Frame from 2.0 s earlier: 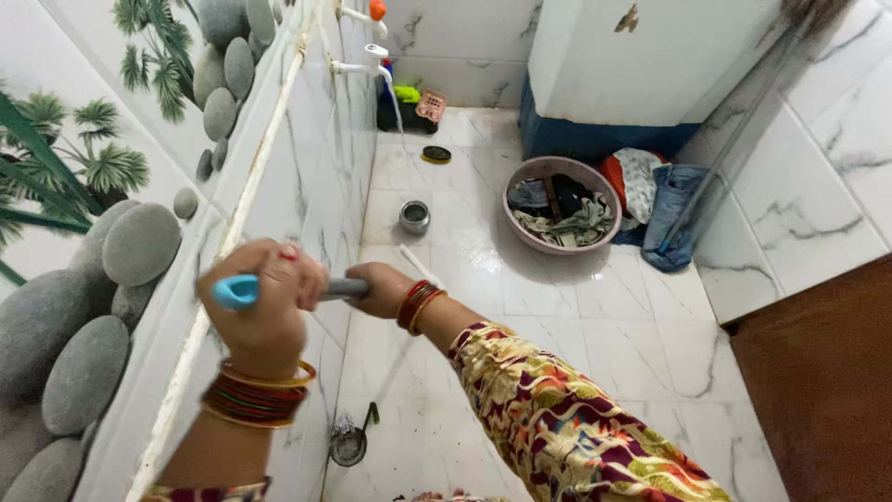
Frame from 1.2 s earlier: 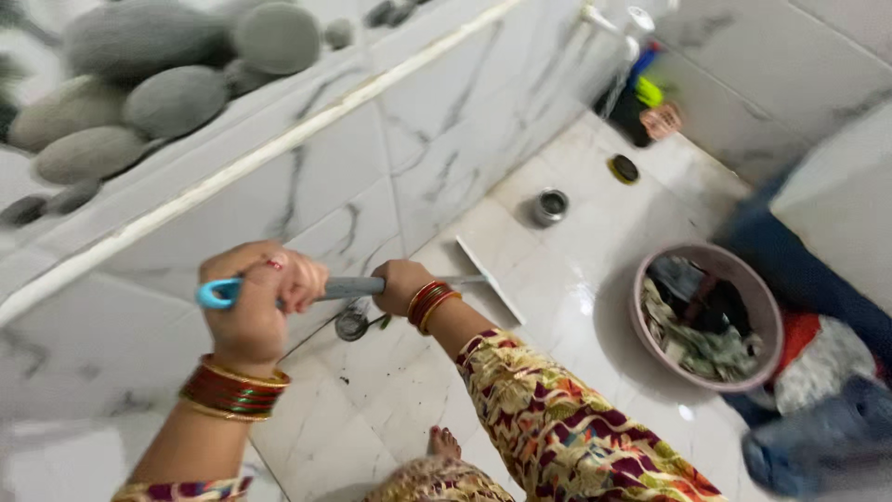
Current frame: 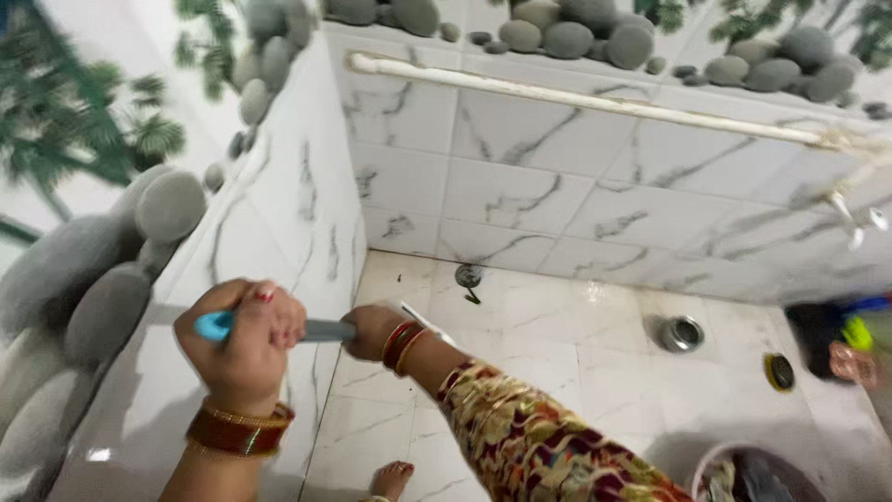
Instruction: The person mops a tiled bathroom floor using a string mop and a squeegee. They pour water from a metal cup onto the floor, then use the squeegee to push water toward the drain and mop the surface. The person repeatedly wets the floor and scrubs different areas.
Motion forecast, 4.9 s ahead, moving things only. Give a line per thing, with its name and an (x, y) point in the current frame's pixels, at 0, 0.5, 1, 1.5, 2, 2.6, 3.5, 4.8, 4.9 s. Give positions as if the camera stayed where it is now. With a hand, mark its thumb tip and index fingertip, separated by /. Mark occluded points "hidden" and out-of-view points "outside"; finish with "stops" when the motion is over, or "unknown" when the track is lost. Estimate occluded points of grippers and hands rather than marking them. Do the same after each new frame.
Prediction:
grey-handled floor squeegee: (332, 330) outside (374, 477) outside outside (364, 328) (339, 315) (332, 336) (345, 331)
left hand: (263, 280)/(272, 325) outside outside outside outside (315, 382)/(336, 393) (268, 338)/(285, 346) (226, 342)/(246, 362) (260, 348)/(277, 364)
right hand: (348, 341)/(349, 340) outside outside outside outside (347, 371)/(348, 368) (314, 352)/(311, 346) (300, 356)/(296, 353) (320, 354)/(314, 351)

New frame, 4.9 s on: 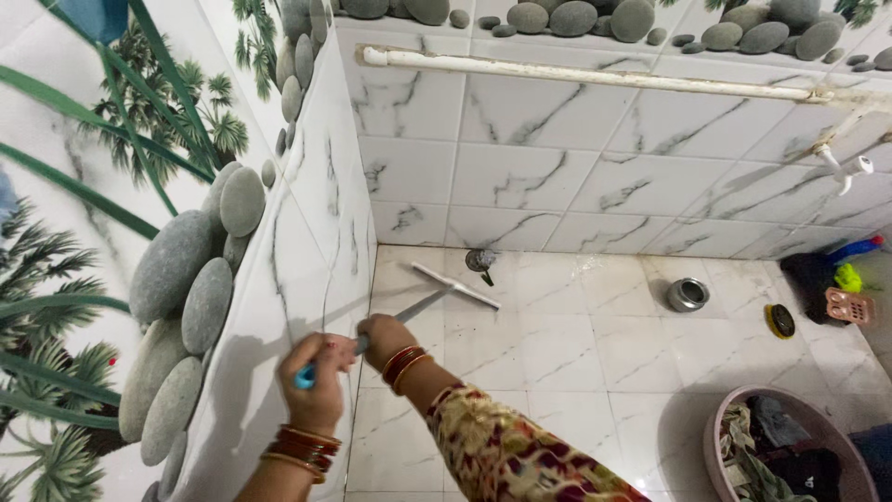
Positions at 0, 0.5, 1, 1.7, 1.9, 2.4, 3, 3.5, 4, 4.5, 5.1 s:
grey-handled floor squeegee: (399, 318) (373, 348) (421, 337) (423, 307) (389, 317) (393, 304) (385, 277) (323, 303) (425, 284) (388, 346) (462, 328)
left hand: (334, 337)/(349, 352) (246, 355)/(262, 374) (362, 385)/(374, 391) (387, 368)/(390, 365) (333, 354)/(342, 359) (369, 352)/(374, 352) (322, 282)/(334, 306) (277, 276)/(288, 295) (359, 309)/(371, 320) (261, 355)/(273, 383) (371, 330)/(377, 358)
right hand: (370, 345)/(364, 343) (330, 365)/(324, 360) (390, 368)/(390, 366) (392, 349)/(390, 343) (355, 353)/(354, 346) (377, 342)/(376, 341) (352, 307)/(350, 306) (335, 313)/(328, 308) (392, 313)/(390, 312) (349, 367)/(341, 363) (424, 344)/(416, 342)

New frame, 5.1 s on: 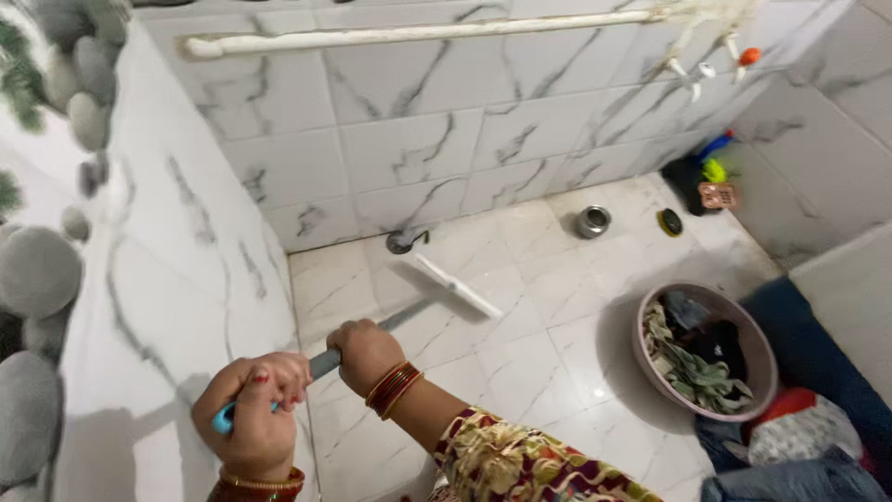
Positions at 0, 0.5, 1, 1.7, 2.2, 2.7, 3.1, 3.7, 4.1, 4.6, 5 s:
grey-handled floor squeegee: (379, 328) (505, 263) (581, 224) (599, 176) (626, 125) (737, 98) (791, 139) (774, 151) (736, 132) (657, 122) (617, 105)
black and yellow oval scrub brush: (670, 222) (670, 222) (670, 222) (670, 222) (670, 222) (670, 222) (670, 222) (670, 222) (761, 116) (657, 212) (657, 212)
small steel cup: (592, 222) (592, 222) (609, 202) (625, 186) (614, 206) stops
left hand: (264, 370)/(283, 395) (442, 293)/(446, 306) (545, 233)/(546, 238) (565, 150)/(564, 163) (604, 66)/(597, 79) (711, 51)/(697, 61) (767, 124)/(761, 125) (765, 112)/(755, 118) (735, 79)/(721, 88) (657, 46)/(640, 54) (628, 1)/(607, 7)
right hand: (348, 353)/(339, 354) (465, 291)/(461, 292) (541, 256)/(538, 256) (555, 206)/(549, 202) (583, 149)/(580, 140) (671, 128)/(677, 125) (725, 175)/(732, 170) (709, 169)/(717, 167) (683, 142)/(688, 142) (619, 127)/(622, 119) (590, 102)/(591, 95)

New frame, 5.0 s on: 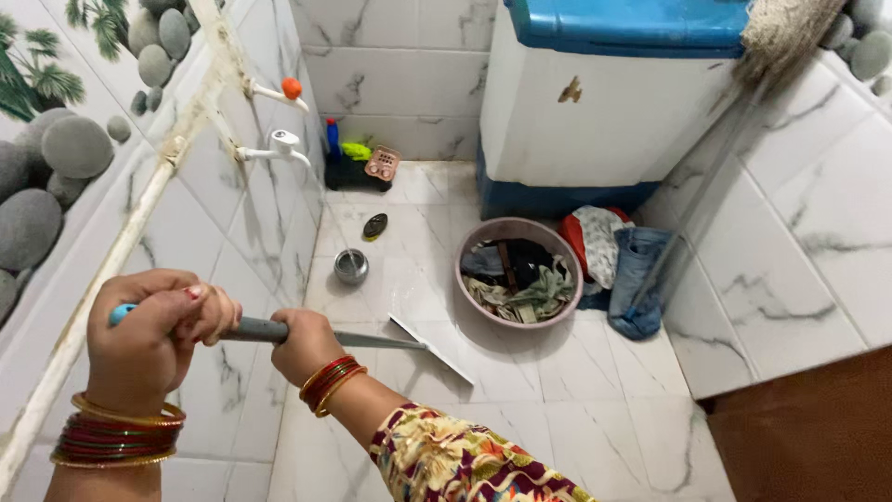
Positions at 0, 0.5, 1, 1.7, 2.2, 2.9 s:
grey-handled floor squeegee: (334, 337) (574, 421) (629, 462) outside outside outside
left hand: (193, 292)/(182, 332) (461, 393)/(461, 408) outside outside outside outside
right hand: (284, 340)/(272, 332) (514, 393)/(503, 383) (577, 465)/(578, 455) outside (257, 501)/(255, 490) outside

